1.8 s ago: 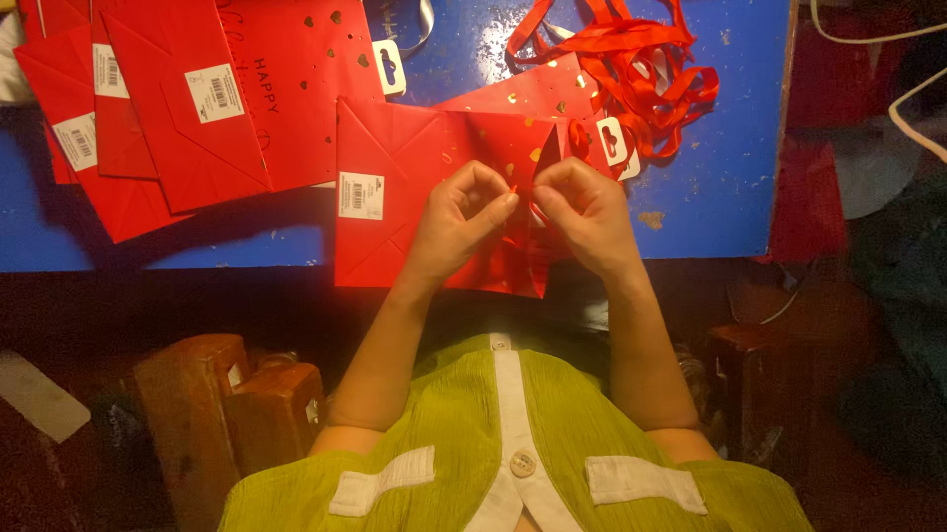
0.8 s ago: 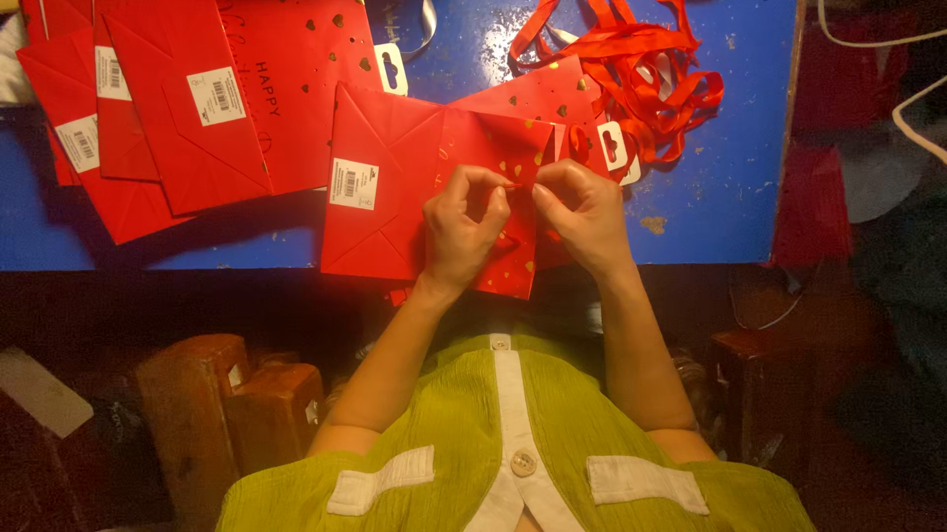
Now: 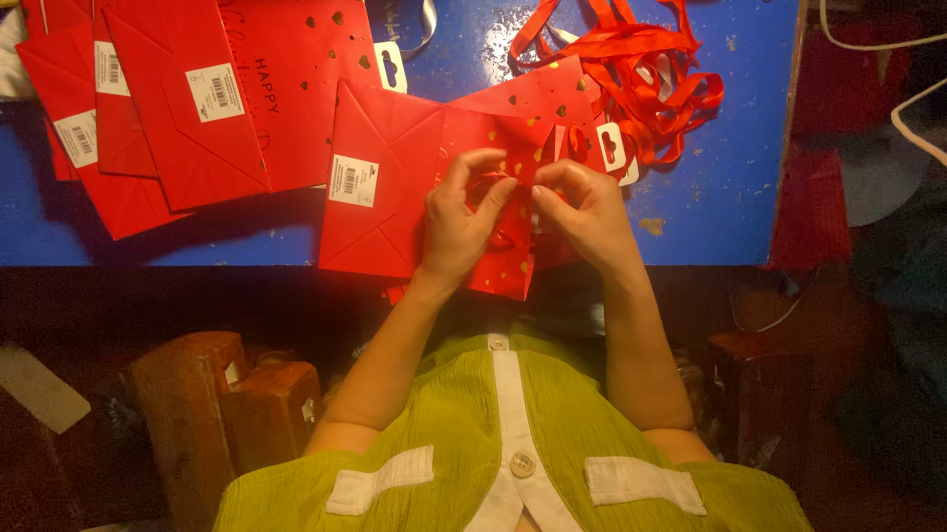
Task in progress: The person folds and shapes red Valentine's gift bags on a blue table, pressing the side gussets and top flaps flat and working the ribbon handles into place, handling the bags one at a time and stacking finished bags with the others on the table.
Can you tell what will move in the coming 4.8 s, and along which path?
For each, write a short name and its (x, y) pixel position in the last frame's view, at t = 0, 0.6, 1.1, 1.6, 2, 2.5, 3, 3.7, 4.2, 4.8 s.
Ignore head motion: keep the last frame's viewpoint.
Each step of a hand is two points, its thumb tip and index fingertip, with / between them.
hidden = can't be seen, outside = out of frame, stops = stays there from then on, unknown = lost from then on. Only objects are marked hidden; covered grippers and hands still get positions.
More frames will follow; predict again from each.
red ribbon handle: (494, 199) (500, 198) (499, 193) (494, 201) (495, 198) (502, 216) (493, 221) (493, 215) (489, 206) (399, 210)
left hand: (508, 182)/(498, 157) (519, 193)/(512, 175) (519, 190)/(511, 170) (521, 188)/(515, 177) (520, 191)/(513, 174) (530, 190)/(525, 165) (521, 187)/(523, 171) (519, 187)/(511, 159) (503, 182)/(506, 167) (519, 212)/(502, 185)
right hand: (536, 192)/(533, 187) (538, 191)/(531, 189) (539, 189)/(538, 186) (539, 186)/(537, 185) (540, 186)/(538, 182) (541, 186)/(538, 179) (543, 186)/(541, 176) (546, 185)/(546, 186) (541, 180)/(544, 179) (547, 157)/(547, 156)

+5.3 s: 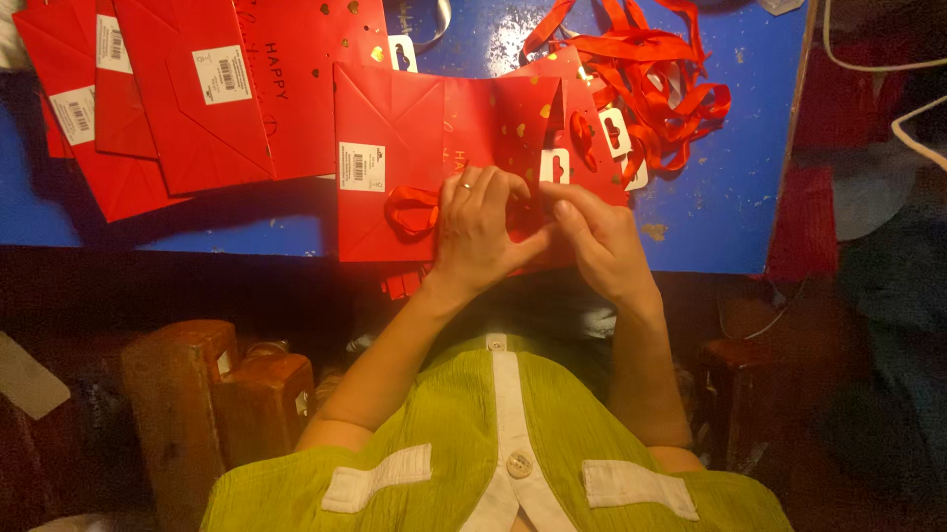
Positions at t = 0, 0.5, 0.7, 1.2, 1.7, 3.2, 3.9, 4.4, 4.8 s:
red ribbon handle: (414, 210) (405, 202) (405, 203) (411, 198) (417, 198) (532, 210) (539, 211) (550, 217) (546, 219)
left hand: (547, 223)/(519, 193) (515, 189)/(501, 191) (516, 193)/(502, 195) (519, 195)/(504, 197) stops
right hand: (560, 202)/(546, 185) (522, 208)/(524, 196) (527, 209)/(527, 197) (528, 212)/(531, 196) (528, 207)/(532, 192) (543, 196)/(549, 184) (537, 211)/(536, 193) (530, 208)/(534, 192) (538, 210)/(542, 190)

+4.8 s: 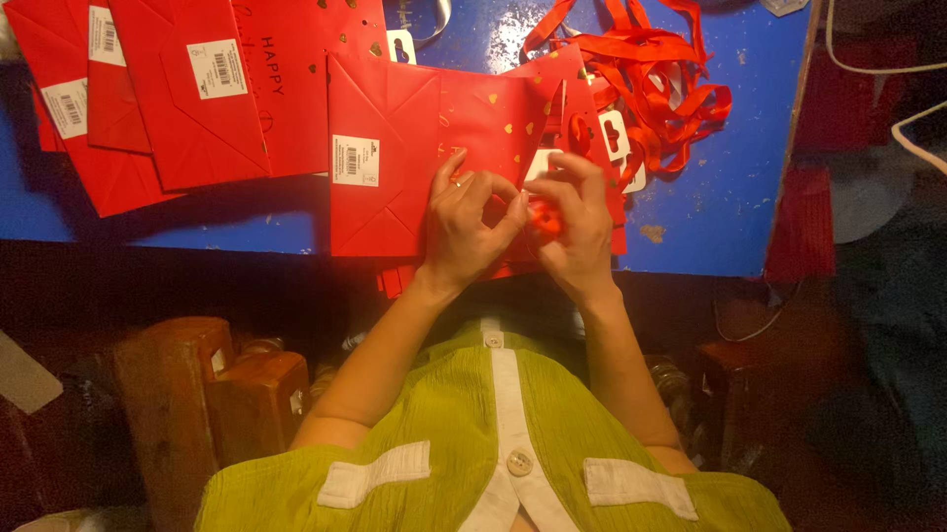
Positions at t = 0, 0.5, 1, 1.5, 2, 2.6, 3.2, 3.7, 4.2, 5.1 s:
red Valentine's gift bag: (440, 161) (439, 161) (440, 160) (440, 160) (440, 161) (440, 159) (438, 159) (441, 157) (437, 156) (352, 104)
red ribbon handle: (545, 219) (546, 217) (551, 217) (547, 221) (547, 220) (550, 221) (545, 218) (546, 217) (652, 94) hidden
left hand: (522, 196)/(506, 198) (522, 195)/(506, 197) (522, 194)/(505, 195) (531, 206)/(513, 203) (514, 203)/(504, 201) (521, 199)/(513, 200) (513, 209)/(512, 205) (535, 204)/(510, 180) (504, 181)/(495, 150) (487, 224)/(497, 226)
right hand: (537, 210)/(540, 189) (536, 214)/(542, 189) (543, 213)/(545, 181) (538, 212)/(539, 195) (535, 217)/(537, 195) (542, 218)/(543, 192) (536, 218)/(535, 190) (538, 215)/(534, 196) (640, 110)/(658, 78) (532, 127)/(550, 49)

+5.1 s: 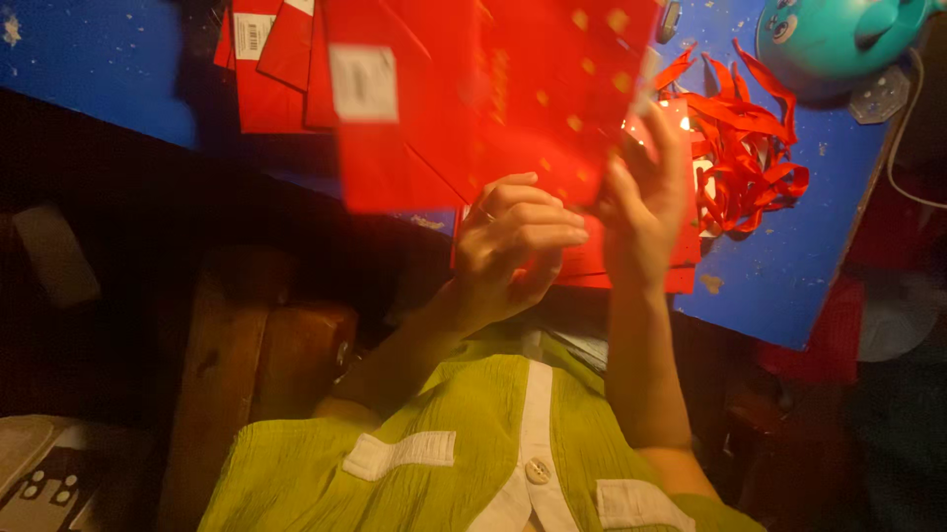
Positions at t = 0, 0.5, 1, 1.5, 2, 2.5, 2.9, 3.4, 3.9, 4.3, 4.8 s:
red Valentine's gift bag: (481, 96) (407, 46) stops
red Valentine's gift bag: (599, 244) (599, 244) (568, 188) (540, 189) (539, 197) (541, 199) (537, 201) stops
red ribbon handle: (668, 176) (668, 176) (668, 176) (635, 187) (604, 197) (598, 210) (593, 203) (594, 219) (584, 201) (586, 234) (585, 234)
left hand: (560, 234)/(574, 235) (588, 223)/(599, 207) (600, 256)/(618, 211) (603, 198)/(610, 156) (580, 210)/(593, 184) (569, 224)/(583, 212) (564, 214)/(572, 193) (578, 208)/(582, 200) (561, 193)/(562, 189) (584, 216)/(590, 203) (588, 216)/(587, 205)
right hand: (612, 165)/(646, 103) (615, 207)/(618, 177) (641, 214)/(657, 190) (613, 227)/(618, 205) (607, 217)/(631, 176) (604, 218)/(611, 214) (603, 213)/(607, 201) (599, 225)/(605, 206) (594, 217)/(600, 203) (606, 221)/(609, 206) (605, 225)/(609, 212)

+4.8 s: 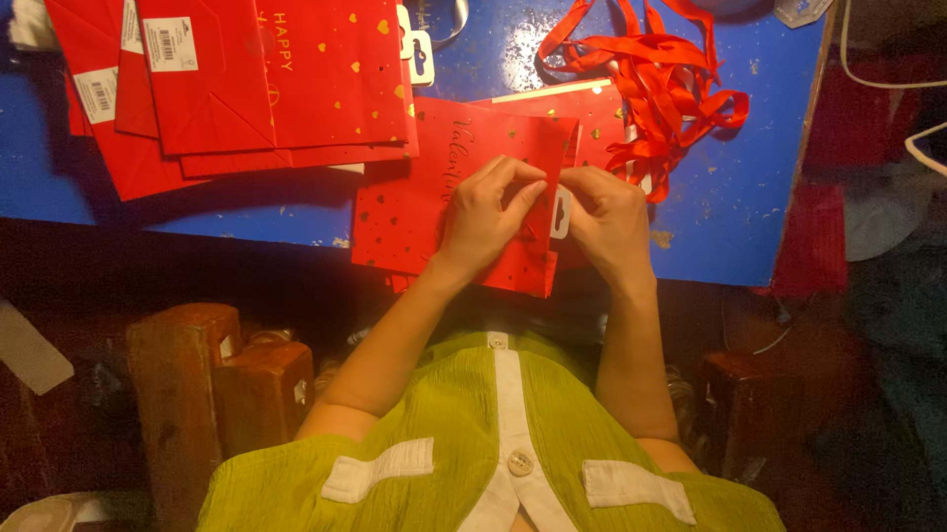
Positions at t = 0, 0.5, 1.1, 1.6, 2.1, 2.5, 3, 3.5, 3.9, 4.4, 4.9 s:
red ribbon handle: (525, 214) (526, 212) (519, 186) (517, 201) (519, 208) (488, 181) (519, 222) (502, 187) stops
left hand: (538, 186)/(534, 173) (539, 183)/(542, 168) (515, 161)/(515, 150) (521, 170)/(516, 162) (534, 176)/(529, 171) (504, 173)/(469, 136) (544, 185)/(546, 166) (532, 174)/(524, 150) (537, 179)/(537, 172) (536, 173)/(531, 169) (537, 181)/(535, 173)

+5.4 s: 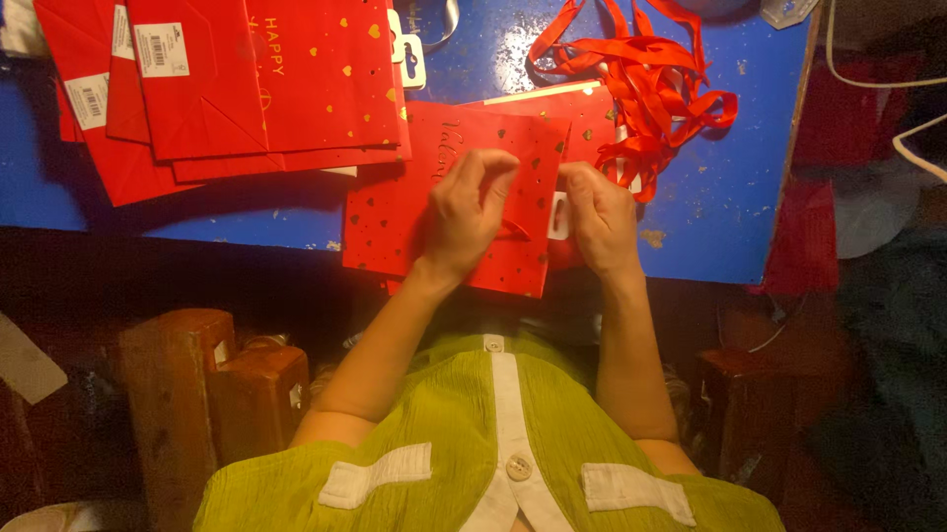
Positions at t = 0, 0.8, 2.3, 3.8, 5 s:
red Valentine's gift bag: (453, 195) (471, 166) (463, 173) stops
red ribbon handle: (500, 207) (433, 120) (444, 129) (459, 135) (464, 146)
left hand: (507, 170)/(509, 157) (528, 193)/(516, 189) (539, 205)/(524, 198) stops
right hand: (567, 175)/(554, 172) (586, 180)/(572, 159) (551, 211)/(550, 197) (554, 198)/(557, 176) (550, 202)/(554, 179)

